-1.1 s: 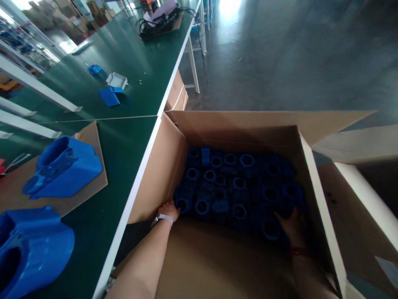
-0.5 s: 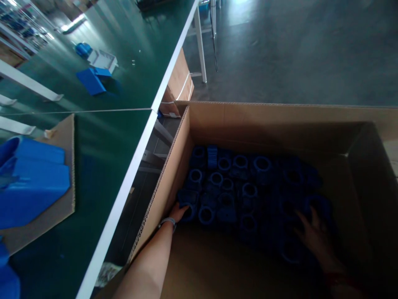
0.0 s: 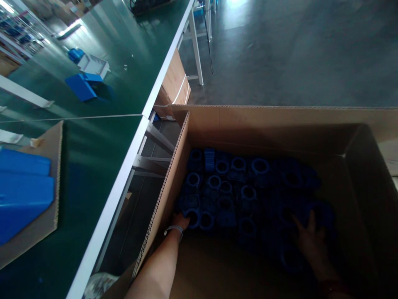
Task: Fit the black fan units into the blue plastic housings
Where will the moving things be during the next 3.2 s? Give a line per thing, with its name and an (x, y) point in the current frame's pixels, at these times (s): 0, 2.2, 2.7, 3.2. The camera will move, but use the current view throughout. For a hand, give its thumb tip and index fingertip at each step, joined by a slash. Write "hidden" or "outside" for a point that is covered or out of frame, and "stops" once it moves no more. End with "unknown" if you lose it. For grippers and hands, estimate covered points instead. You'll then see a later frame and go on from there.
large cardboard box: (264, 208) (264, 208) (264, 208) (256, 226)
blue plastic housing: (294, 245) outside outside outside

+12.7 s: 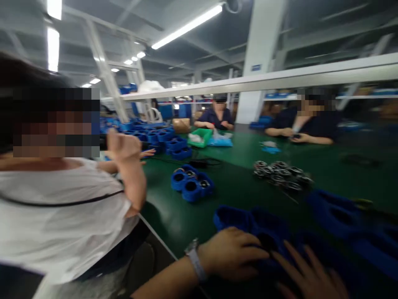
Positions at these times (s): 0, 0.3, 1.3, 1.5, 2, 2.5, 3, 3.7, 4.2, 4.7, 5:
blue plastic housing: (233, 226) (231, 230) (239, 228) (239, 228) (237, 228) (235, 229) (236, 228) (207, 197) (198, 191) stops
black fan unit with wires: hidden hidden (289, 190) (263, 187) (249, 218) (247, 218) (246, 223) (213, 192) (206, 186) stops
black fan unit with wires: hidden hidden hidden hidden hidden hidden hidden (275, 176) (271, 192) (264, 195) (266, 194)
left hand: (264, 282)/(273, 260) (245, 233)/(253, 216) (264, 201)/(260, 180) (251, 184)/(249, 195) (232, 228)/(237, 235) (234, 235)/(236, 239) (230, 229)/(233, 234) (208, 212)/(215, 194) (236, 197)/(236, 183) (260, 201)/(256, 192) (263, 197)/(259, 197)
right hand: (262, 257)/(259, 237) (323, 218)/(315, 208) (288, 194)/(282, 185) (263, 192)/(259, 184) (249, 221)/(241, 211) (249, 223)/(240, 213) (250, 228)/(240, 222) (273, 180)/(275, 175) (268, 196)/(269, 194) (261, 201)/(262, 196) (263, 199)/(263, 193)

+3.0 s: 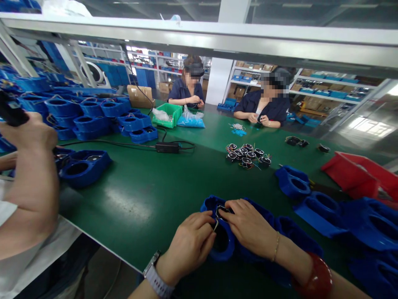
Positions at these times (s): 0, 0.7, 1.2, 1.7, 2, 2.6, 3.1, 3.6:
blue plastic housing: (218, 228) (180, 192) (168, 186) stops
blue plastic housing: (252, 248) (252, 248) (252, 248) (252, 248) (252, 248) (260, 234) stops
black fan unit with wires: (225, 213) (187, 183) (178, 177) stops
black fan unit with wires: hidden (246, 159) (243, 176) (238, 180) (240, 179) (268, 217) (269, 219) (267, 221)
left hand: (212, 231)/(214, 234) (182, 209)/(190, 187) (214, 188)/(214, 172) (234, 185)/(230, 176) (238, 181)/(233, 182) (251, 236)/(255, 236) (251, 240)/(253, 241) (254, 244)/(256, 241)
right hand: (229, 219)/(218, 214) (243, 162)/(245, 157) (240, 179)/(241, 176) (234, 184)/(235, 179) (237, 183)/(236, 177) (264, 222)/(258, 208) (270, 226)/(259, 211) (266, 227)/(257, 217)

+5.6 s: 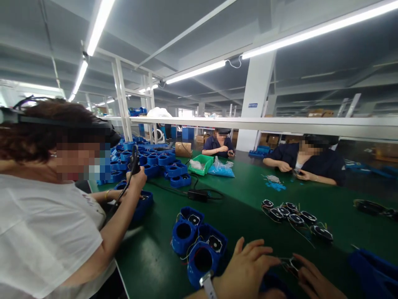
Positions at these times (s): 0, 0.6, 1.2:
black fan unit with wires: hidden (308, 257) outside
left hand: outside/(282, 262) (299, 262)/(299, 254) (279, 287)/outside

